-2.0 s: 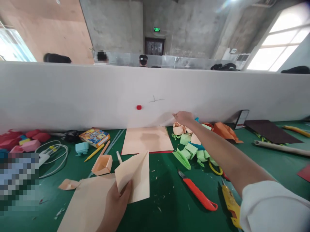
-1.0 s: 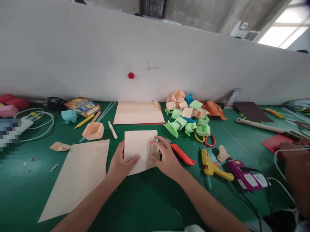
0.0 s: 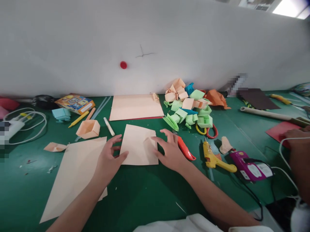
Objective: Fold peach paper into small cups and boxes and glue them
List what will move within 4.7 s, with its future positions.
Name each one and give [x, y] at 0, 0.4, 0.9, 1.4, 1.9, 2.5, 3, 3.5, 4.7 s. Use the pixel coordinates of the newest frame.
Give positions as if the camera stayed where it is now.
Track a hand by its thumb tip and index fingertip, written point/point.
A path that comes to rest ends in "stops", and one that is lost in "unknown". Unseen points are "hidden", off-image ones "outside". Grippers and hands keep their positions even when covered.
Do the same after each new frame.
square peach paper sheet: [139, 146] [140, 149] [143, 153] [143, 151] [144, 145] [144, 145] [143, 145] [141, 149] [142, 148]
left hand: [128, 149]/[120, 135] [125, 154]/[130, 149] [129, 160]/[137, 161] [135, 159]/[140, 149] [139, 163]/[150, 157] [139, 160]/[147, 154] [142, 168]/[146, 153] [150, 180]/[149, 158] [147, 180]/[147, 157]
right hand: [156, 151]/[152, 139] [149, 162]/[141, 157] [152, 174]/[141, 159] [154, 152]/[147, 144] [152, 153]/[146, 152] [148, 161]/[144, 148] [147, 163]/[145, 147] [149, 162]/[144, 148] [145, 171]/[142, 151]

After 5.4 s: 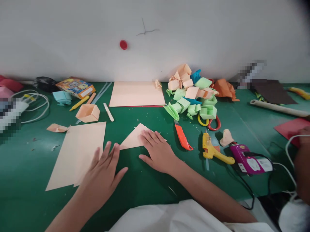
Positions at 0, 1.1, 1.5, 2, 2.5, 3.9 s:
square peach paper sheet: [139, 137] [140, 137] [142, 137] [144, 140] [143, 149] [147, 159]
left hand: [126, 169]/[121, 145] [137, 164]/[140, 145] [135, 161]/[137, 146] [123, 145]/[125, 128] [124, 154]/[137, 148] [134, 150]/[133, 152]
right hand: [140, 156]/[140, 136] [152, 161]/[155, 138] [162, 166]/[164, 144] [167, 156]/[164, 137] [165, 154]/[157, 154] [164, 151]/[162, 151]

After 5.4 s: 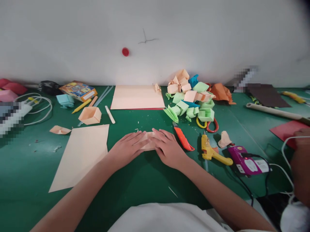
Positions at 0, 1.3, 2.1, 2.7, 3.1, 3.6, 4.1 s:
left hand: [142, 149]/[150, 140] [137, 146]/[144, 144] [134, 147]/[143, 144] [136, 151]/[142, 146] [136, 152]/[141, 148] [138, 155]/[143, 149] [138, 156]/[145, 149]
right hand: [159, 147]/[150, 140] [163, 146]/[150, 142] [165, 146]/[149, 142] [168, 147]/[150, 142] [169, 147]/[152, 142] [169, 147]/[152, 142] [165, 145]/[153, 143]

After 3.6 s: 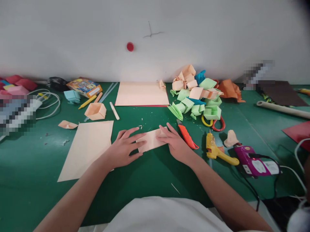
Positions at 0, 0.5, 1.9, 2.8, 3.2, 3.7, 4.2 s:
right hand: [172, 144]/[155, 139] [168, 142]/[156, 140] [172, 148]/[159, 144] [166, 149]/[158, 146] [139, 157]/[138, 138] [157, 145]/[156, 131] [172, 145]/[166, 127]

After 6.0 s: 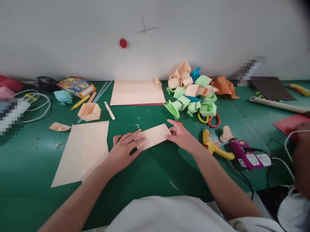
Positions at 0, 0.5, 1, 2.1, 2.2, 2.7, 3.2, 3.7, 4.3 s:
square peach paper sheet: [153, 137] [149, 134] [148, 147] [153, 134] stops
left hand: [140, 147]/[145, 140] [139, 145]/[138, 130] [130, 142]/[137, 139] [148, 150]/[149, 145] [149, 151]/[150, 147] [141, 147]/[146, 149] [141, 147]/[146, 147] [141, 145]/[145, 146] [142, 148]/[146, 151]
right hand: [165, 135]/[167, 120] [163, 134]/[166, 113] [161, 139]/[157, 140] [159, 139]/[156, 143] [157, 140]/[154, 145] [152, 147]/[150, 144] [153, 143]/[151, 145] [152, 144]/[150, 146] [153, 145]/[151, 148]

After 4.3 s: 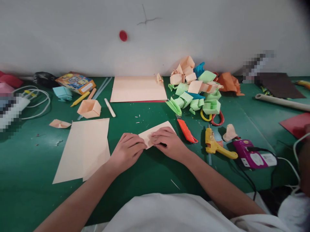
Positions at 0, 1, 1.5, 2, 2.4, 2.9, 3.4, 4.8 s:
left hand: [143, 146]/[147, 149] [137, 142]/[141, 137] [137, 140]/[140, 137] [141, 141]/[138, 139] [145, 144]/[139, 139] [145, 144]/[139, 140] [146, 146]/[139, 140] [141, 145]/[139, 135]
right hand: [154, 143]/[152, 146] [153, 145]/[154, 148] [153, 144]/[152, 148] [152, 143]/[155, 149] [147, 145]/[143, 135] [153, 135]/[149, 134] [169, 125]/[165, 127] [160, 142]/[154, 140]

